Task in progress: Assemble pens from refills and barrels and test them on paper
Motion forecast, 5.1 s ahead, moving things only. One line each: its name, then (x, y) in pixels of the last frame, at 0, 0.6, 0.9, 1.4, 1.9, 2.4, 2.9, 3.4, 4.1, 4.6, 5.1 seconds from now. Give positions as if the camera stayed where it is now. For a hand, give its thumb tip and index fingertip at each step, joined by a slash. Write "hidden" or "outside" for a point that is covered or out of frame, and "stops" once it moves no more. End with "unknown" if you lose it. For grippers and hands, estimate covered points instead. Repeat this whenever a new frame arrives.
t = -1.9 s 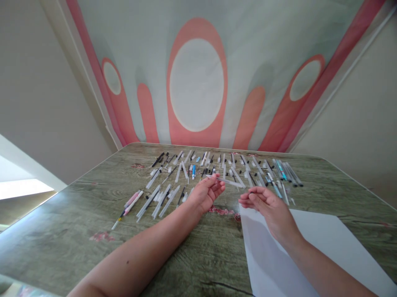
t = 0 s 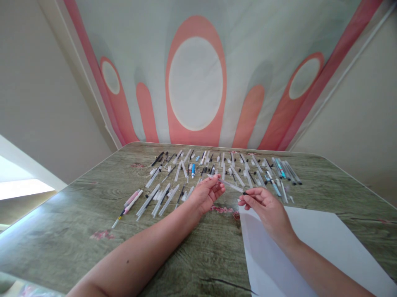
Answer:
right hand: (246, 196)/(247, 194) (245, 197)/(247, 195) (245, 198)/(247, 195) (246, 195)/(247, 193) (247, 196)/(248, 193) (248, 196)/(247, 196) (247, 198)/(245, 196) (247, 198)/(247, 200) stops

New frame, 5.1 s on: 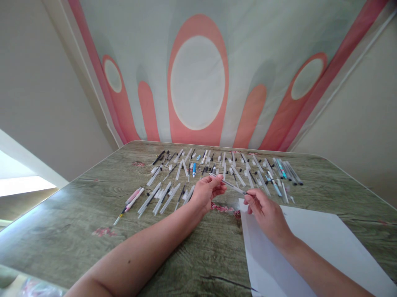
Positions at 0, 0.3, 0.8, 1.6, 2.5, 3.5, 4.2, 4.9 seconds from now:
clear pen with black refill: (228, 184) (228, 184) (228, 184) (228, 185) (228, 185) (241, 194) (300, 192) (287, 213)
black pen end plug: (246, 194) hidden hidden hidden hidden (256, 204) (329, 198) (308, 214)
left hand: (222, 176)/(222, 181) (223, 176)/(222, 181) (223, 176)/(222, 181) (224, 177)/(222, 183) (223, 177)/(223, 180) (230, 185)/(232, 186) (263, 262)/(269, 234) (263, 264)/(266, 231)
right hand: (248, 198)/(246, 200) (249, 198)/(248, 204) (249, 197)/(246, 204) (247, 198)/(246, 205) (248, 197)/(246, 206) (243, 204)/(241, 192) (272, 183)/(264, 182) (264, 210)/(265, 214)

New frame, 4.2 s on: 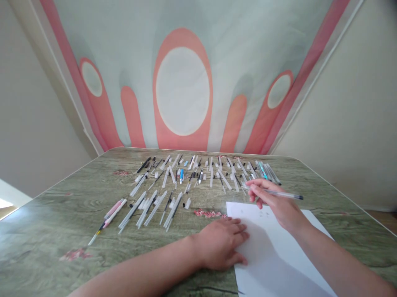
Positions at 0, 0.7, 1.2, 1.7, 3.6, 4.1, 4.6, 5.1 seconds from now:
clear pen with black refill: (277, 194) (268, 214) (267, 215) (267, 214) (276, 212) (282, 206) stops
black pen end plug: (300, 197) (286, 214) (283, 215) (284, 214) (294, 212) (296, 222) (295, 220) (285, 224)
right hand: (253, 187)/(247, 186) (249, 213)/(250, 216) (248, 214)/(249, 217) (249, 214)/(249, 217) (252, 212)/(254, 216) (266, 197)/(263, 190) (270, 197)/(265, 185) (277, 191)/(270, 186)

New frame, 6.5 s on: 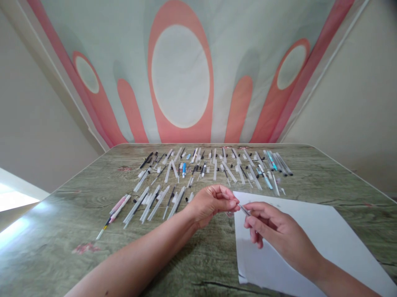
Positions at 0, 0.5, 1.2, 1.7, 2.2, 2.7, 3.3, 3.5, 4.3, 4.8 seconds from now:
left hand: (238, 205)/(232, 199) (240, 207)/(233, 201) (242, 207)/(236, 202) (242, 206)/(236, 205) (238, 201)/(238, 200) (240, 206)/(240, 207) stops

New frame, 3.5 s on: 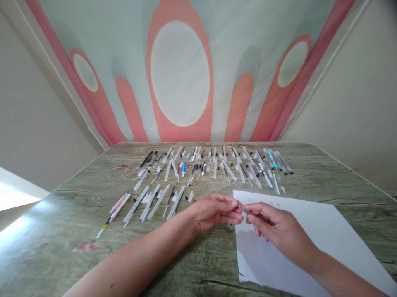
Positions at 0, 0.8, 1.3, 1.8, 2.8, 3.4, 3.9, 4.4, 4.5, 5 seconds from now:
clear pen with black refill: (249, 211) (247, 211) (248, 212) (247, 212) (261, 213) (256, 210) (244, 224) (225, 222) (223, 222) (213, 207)
clear pen cap: (190, 196) (190, 196) (190, 196) hidden hidden (232, 194) (231, 193) (226, 190) (225, 190) (221, 188)
left hand: (238, 204)/(239, 205) (238, 206)/(240, 206) (238, 205)/(240, 206) (211, 190)/(206, 188) (231, 202)/(236, 200) (231, 188)/(240, 190) (226, 181)/(240, 198) (220, 170)/(227, 191) (221, 169)/(227, 190) (222, 176)/(225, 194)
right hand: (251, 219)/(243, 209) (249, 219)/(241, 209) (250, 218)/(241, 209) (250, 215)/(245, 208) (255, 213)/(245, 203) (250, 214)/(245, 216) (242, 217)/(239, 226) (228, 230)/(229, 244) (226, 226)/(227, 239) (225, 222)/(225, 233)

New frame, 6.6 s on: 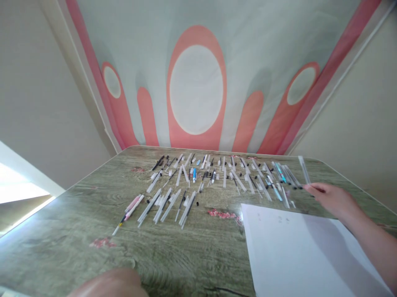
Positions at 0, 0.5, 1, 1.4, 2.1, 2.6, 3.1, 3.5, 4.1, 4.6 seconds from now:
clear pen with black refill: (306, 175) (295, 178) stops
clear pen cap: (301, 162) (290, 169) hidden hidden hidden hidden hidden hidden hidden hidden
clear empty pen barrel: (188, 207) (188, 207) (188, 207) (188, 207) (195, 199) (202, 198) (209, 193) (210, 195) (218, 203) (202, 191)
black ink refill: (186, 217) (186, 217) (186, 217) (186, 217) (194, 208) (209, 206) (233, 213) (233, 219) (232, 220) (228, 209)
right hand: (305, 187)/(305, 190) (305, 171)/(305, 171) (282, 182)/(279, 180) (214, 221)/(211, 226) (206, 229)/(205, 234) (210, 208)/(208, 221) (236, 216)/(233, 229) (234, 223)/(230, 231) (232, 225)/(231, 236) (243, 218)/(237, 217)

